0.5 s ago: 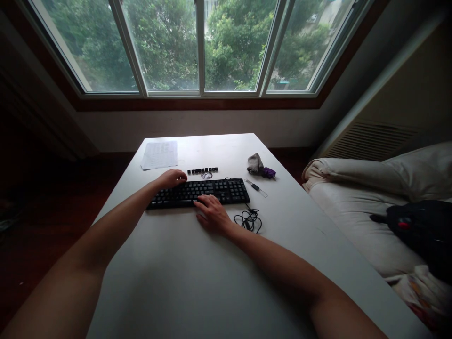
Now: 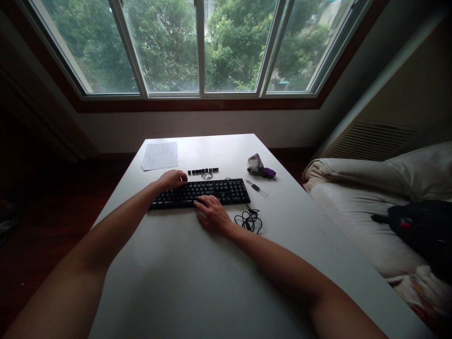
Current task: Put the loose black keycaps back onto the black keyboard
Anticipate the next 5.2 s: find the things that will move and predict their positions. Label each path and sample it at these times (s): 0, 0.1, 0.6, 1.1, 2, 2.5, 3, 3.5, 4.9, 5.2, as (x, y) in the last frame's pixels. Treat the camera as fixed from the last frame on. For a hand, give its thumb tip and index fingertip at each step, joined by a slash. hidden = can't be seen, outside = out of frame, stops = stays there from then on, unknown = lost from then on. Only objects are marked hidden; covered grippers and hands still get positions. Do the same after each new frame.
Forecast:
black keycap: (189, 173) (189, 173) (189, 173) (189, 173) (190, 172) (189, 180) (189, 182) (188, 183) hidden hidden
left hand: (185, 184)/(187, 183) (186, 184)/(187, 183) (187, 183)/(189, 184) (186, 183)/(188, 183) (190, 175)/(190, 173) (190, 181)/(190, 181) stops

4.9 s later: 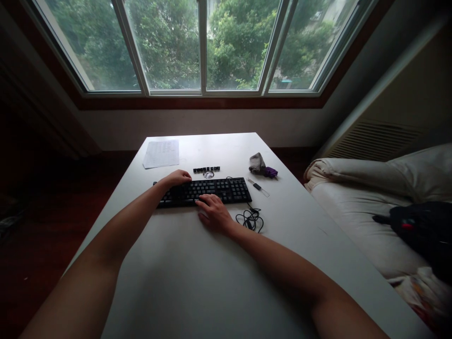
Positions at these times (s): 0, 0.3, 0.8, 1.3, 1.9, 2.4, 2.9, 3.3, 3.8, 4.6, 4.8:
black keycap: (195, 170) (195, 170) (196, 169) (193, 170) (195, 179) (195, 180) (194, 180) (194, 180) hidden hidden hidden
left hand: (191, 181)/(191, 181) (190, 179)/(191, 178) (196, 171)/(196, 168) (194, 173)/(194, 171) (194, 180)/(196, 180) (194, 182)/(195, 181) (196, 181)/(195, 181) (195, 181)/(195, 180) (191, 184)/(193, 181) (190, 204)/(192, 189) (190, 203)/(191, 189)
right hand: (200, 215)/(195, 202) (200, 215)/(195, 203) (201, 214)/(196, 202) (201, 215)/(197, 202) (201, 215)/(197, 203) (201, 215)/(197, 203) (201, 215)/(196, 203) (201, 215)/(196, 203) (200, 190)/(199, 188) (195, 170)/(195, 169) (194, 169)/(195, 168)

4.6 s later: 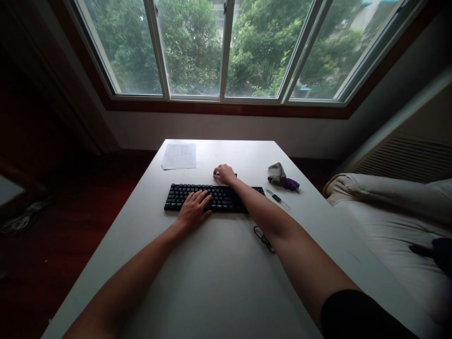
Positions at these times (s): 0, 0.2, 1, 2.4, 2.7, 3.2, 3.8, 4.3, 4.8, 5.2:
black keycap: (215, 175) (215, 175) (218, 184) (217, 184) (217, 184) (218, 184) (216, 184) (216, 183) (212, 182) (211, 184)
right hand: (214, 176)/(215, 175) (214, 175)/(215, 174) (219, 186)/(218, 186) (217, 184)/(217, 185) (217, 186)/(216, 185) (217, 185)/(217, 186) (218, 187)/(215, 185) (219, 186)/(215, 184) (217, 186)/(211, 184) (217, 186)/(210, 184)

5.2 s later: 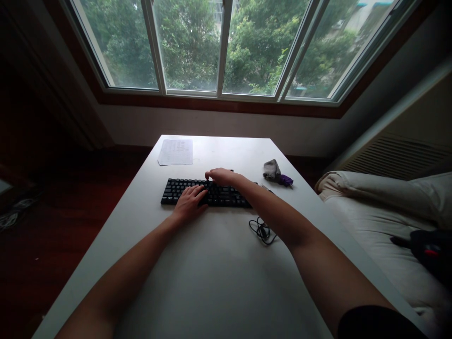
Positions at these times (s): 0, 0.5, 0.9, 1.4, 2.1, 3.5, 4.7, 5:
black keycap: (216, 171) (216, 171) (216, 171) (216, 171) (216, 171) (213, 168) (217, 179) (217, 180)
right hand: (214, 181)/(208, 179) (215, 181)/(209, 179) (215, 183)/(208, 180) (215, 182)/(209, 181) (214, 181)/(215, 180) (216, 171)/(215, 169) (219, 183)/(218, 181) (218, 181)/(216, 181)

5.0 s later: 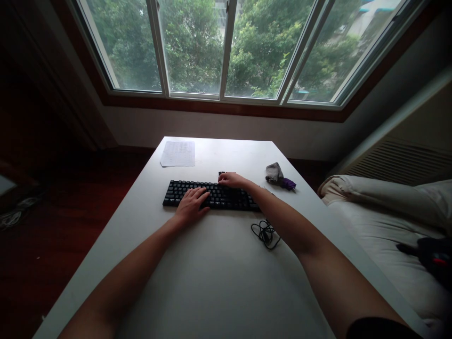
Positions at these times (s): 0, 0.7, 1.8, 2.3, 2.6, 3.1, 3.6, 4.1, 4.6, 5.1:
black keycap: (220, 172) (220, 172) (222, 177) (224, 183) (224, 183) (224, 184) hidden hidden hidden hidden
black keycap: (224, 172) (224, 172) (224, 172) (224, 172) (224, 172) (224, 172) (224, 172) (223, 171) (228, 182) (228, 184)
right hand: (220, 184)/(219, 183) (221, 185)/(219, 185) (224, 178)/(222, 177) (226, 185)/(224, 185) (226, 186)/(224, 185) (223, 185)/(225, 186) (226, 175)/(226, 174) (223, 173)/(223, 172) (227, 184)/(227, 183) (229, 187)/(227, 185)

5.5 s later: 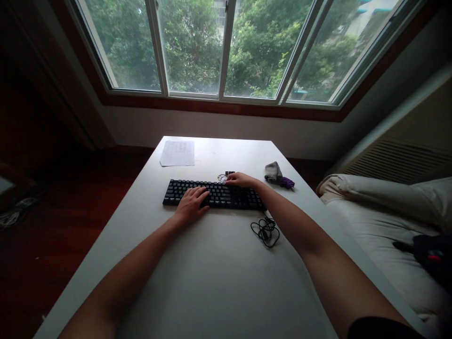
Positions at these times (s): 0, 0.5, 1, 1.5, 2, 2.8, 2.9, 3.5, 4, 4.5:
black keycap: (227, 173) (227, 173) (228, 171) (229, 170) (233, 182) (233, 183) (233, 183) hidden hidden hidden
black keycap: (230, 172) (230, 172) (230, 172) (230, 172) (230, 172) (230, 172) (230, 172) (230, 172) (233, 171) (238, 182)
right hand: (226, 183)/(227, 184) (229, 175)/(229, 176) (227, 174)/(227, 171) (229, 173)/(228, 171) (233, 185)/(232, 184) (232, 182)/(232, 183) (232, 182)/(234, 185) (232, 176)/(233, 176) (231, 173)/(231, 172) (238, 183)/(236, 183)

